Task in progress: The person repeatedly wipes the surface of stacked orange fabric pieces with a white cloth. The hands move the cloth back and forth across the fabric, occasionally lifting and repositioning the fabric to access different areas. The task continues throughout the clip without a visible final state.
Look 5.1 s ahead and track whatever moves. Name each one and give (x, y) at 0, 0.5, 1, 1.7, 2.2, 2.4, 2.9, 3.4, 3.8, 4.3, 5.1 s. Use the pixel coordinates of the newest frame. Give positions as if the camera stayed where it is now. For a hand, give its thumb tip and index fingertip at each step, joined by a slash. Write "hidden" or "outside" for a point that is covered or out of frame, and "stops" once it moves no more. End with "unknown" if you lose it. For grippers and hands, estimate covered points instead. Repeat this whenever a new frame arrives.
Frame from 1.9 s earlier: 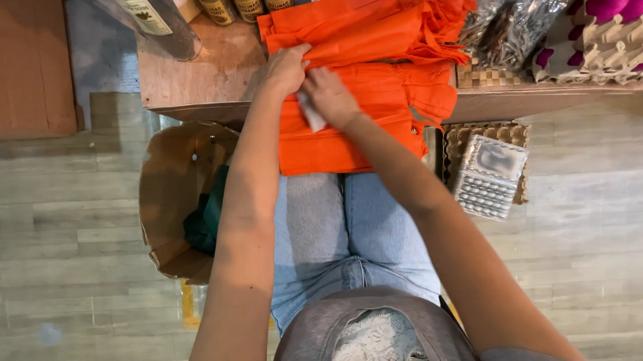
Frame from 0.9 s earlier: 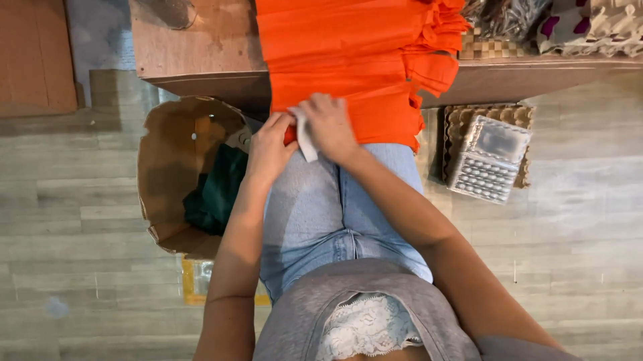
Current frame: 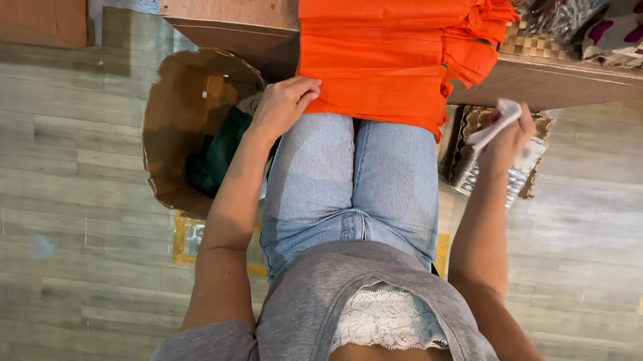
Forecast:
white cloth: (496, 122) (333, 91) (466, 78) outside outside (303, 41) (433, 82) (337, 25) (416, 33) (340, 45) (349, 71)
orange fabric bag: (372, 76) (374, 76) (375, 53) outside outside stops
left hand: (316, 94)/(318, 92) (315, 90)/(314, 87) (318, 79)/(316, 78) outside (300, 60)/(292, 51) (305, 62)/(297, 46) (304, 67)/(298, 47) (314, 21)/(326, 13) (328, 20)/(326, 6) (321, 20)/(328, 5) (330, 98)/(328, 87)
right hand: (506, 105)/(498, 114) (339, 97)/(335, 81) (459, 82)/(463, 75) outside outside (319, 41)/(316, 30) (448, 85)/(447, 75) (318, 57)/(315, 38) (421, 53)/(410, 37) (335, 78)/(332, 68) (349, 110)/(346, 92)

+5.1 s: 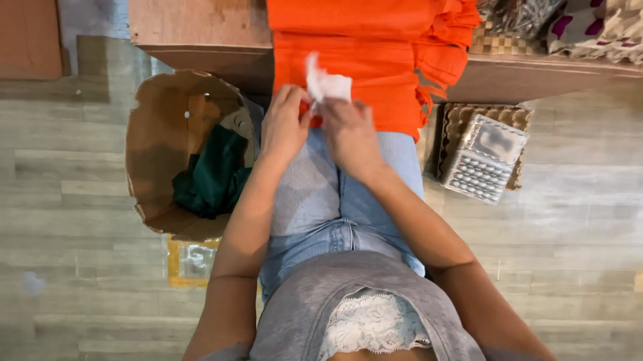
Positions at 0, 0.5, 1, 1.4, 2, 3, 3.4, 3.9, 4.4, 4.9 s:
white cloth: (327, 85) (426, 96) (316, 90) (311, 88) (310, 88) (380, 78) (453, 59) outside outside (304, 73)
orange fabric bag: (356, 82) (356, 82) (356, 82) (356, 82) (343, 83) (343, 69) (356, 53) outside (353, 9) (353, 9)
left hand: (311, 112)/(308, 103) (294, 127)/(278, 97) (280, 124)/(271, 94) (280, 122)/(266, 94) (282, 119)/(271, 99) (278, 84)/(280, 81) (269, 43)/(272, 40) outside outside (286, 90)/(284, 81)
right hand: (330, 123)/(326, 105) (422, 124)/(420, 118) (316, 119)/(312, 99) (295, 126)/(299, 96) (293, 124)/(297, 98) (387, 108)/(375, 87) (448, 64)/(455, 55) outside outside (292, 102)/(277, 86)

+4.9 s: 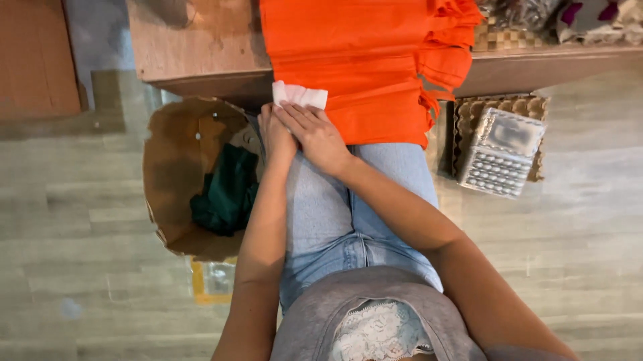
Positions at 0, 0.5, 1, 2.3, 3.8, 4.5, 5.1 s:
white cloth: (299, 97) (401, 91) (291, 64) (418, 85) (395, 91) (312, 125) (415, 106)
orange fabric bag: (352, 102) (352, 102) (352, 102) (352, 102) (352, 102) (335, 107) (335, 88)
left hand: (286, 111)/(283, 102) (284, 105)/(282, 92) (281, 109)/(278, 89) (281, 111)/(275, 88) (284, 149)/(273, 121) (283, 145)/(268, 116) (273, 106)/(276, 105)
right hand: (291, 126)/(274, 112) (402, 122)/(389, 106) (304, 82)/(298, 80) (418, 98)/(410, 92) (406, 121)/(389, 102) (294, 128)/(296, 126) (412, 111)/(412, 99)

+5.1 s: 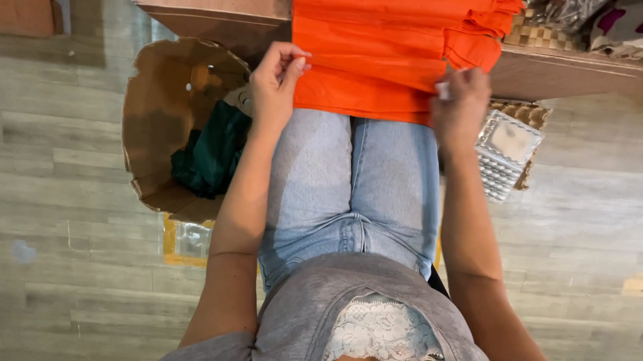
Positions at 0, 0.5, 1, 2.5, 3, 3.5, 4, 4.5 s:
white cloth: (443, 90) hidden hidden (302, 42) (432, 35) (369, 13) (452, 15) (424, 72)
orange fabric bag: (370, 52) outside outside stops
left hand: (300, 59)/(304, 58) outside (311, 60)/(302, 34) (345, 106)/(326, 68) (359, 124)/(339, 65) (361, 115)/(339, 65) (357, 117)/(325, 58) (350, 115)/(323, 60)

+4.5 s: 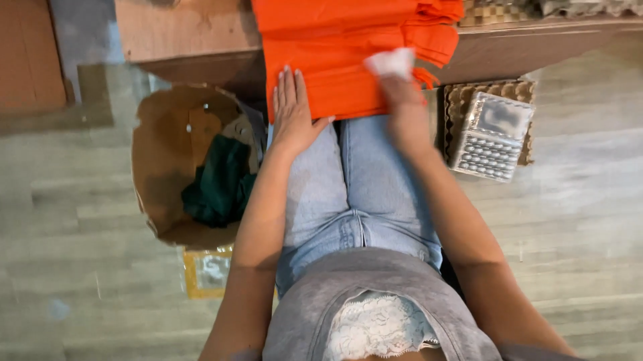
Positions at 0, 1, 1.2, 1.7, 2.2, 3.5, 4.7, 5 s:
white cloth: (391, 63) (276, 83) (297, 80) (427, 47) (373, 57) hidden (403, 61) (326, 33)
orange fabric bag: (338, 78) (338, 78) (338, 78) (338, 74) (335, 69) outside outside outside
left hand: (333, 117)/(297, 72) (281, 117)/(280, 114) (282, 117)/(282, 114) (282, 112)/(281, 111) (277, 106)/(276, 104) outside (291, 100)/(274, 79) (325, 112)/(298, 81)
right hand: (395, 106)/(380, 79) (288, 122)/(275, 104) (303, 123)/(297, 101) (392, 86)/(406, 63) (385, 100)/(369, 77) outside (398, 84)/(396, 69) (308, 69)/(296, 52)

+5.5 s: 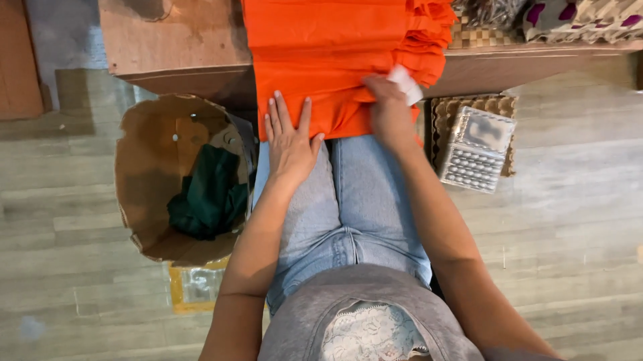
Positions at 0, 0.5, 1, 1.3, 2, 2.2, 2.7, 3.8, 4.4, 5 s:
white cloth: (405, 84) (418, 94) (411, 99) (405, 106) (284, 81) (266, 69) (375, 32) (407, 95) (320, 96) hidden
left hand: (321, 134)/(308, 100) (321, 136)/(316, 104) (320, 136)/(316, 106) (320, 135)/(316, 106) (319, 134)/(316, 119) (321, 134)/(318, 114) (321, 136)/(319, 105) (303, 130)/(304, 100) (289, 127)/(298, 107) (287, 132)/(297, 106)
right hand: (382, 104)/(364, 80) (451, 99)/(437, 95) (436, 104)/(434, 98) (407, 108)/(406, 97) (279, 87)/(273, 82) (265, 85)/(261, 86) (385, 49)/(369, 37) (408, 116)/(400, 105) (327, 122)/(314, 115) (405, 126)/(398, 119)

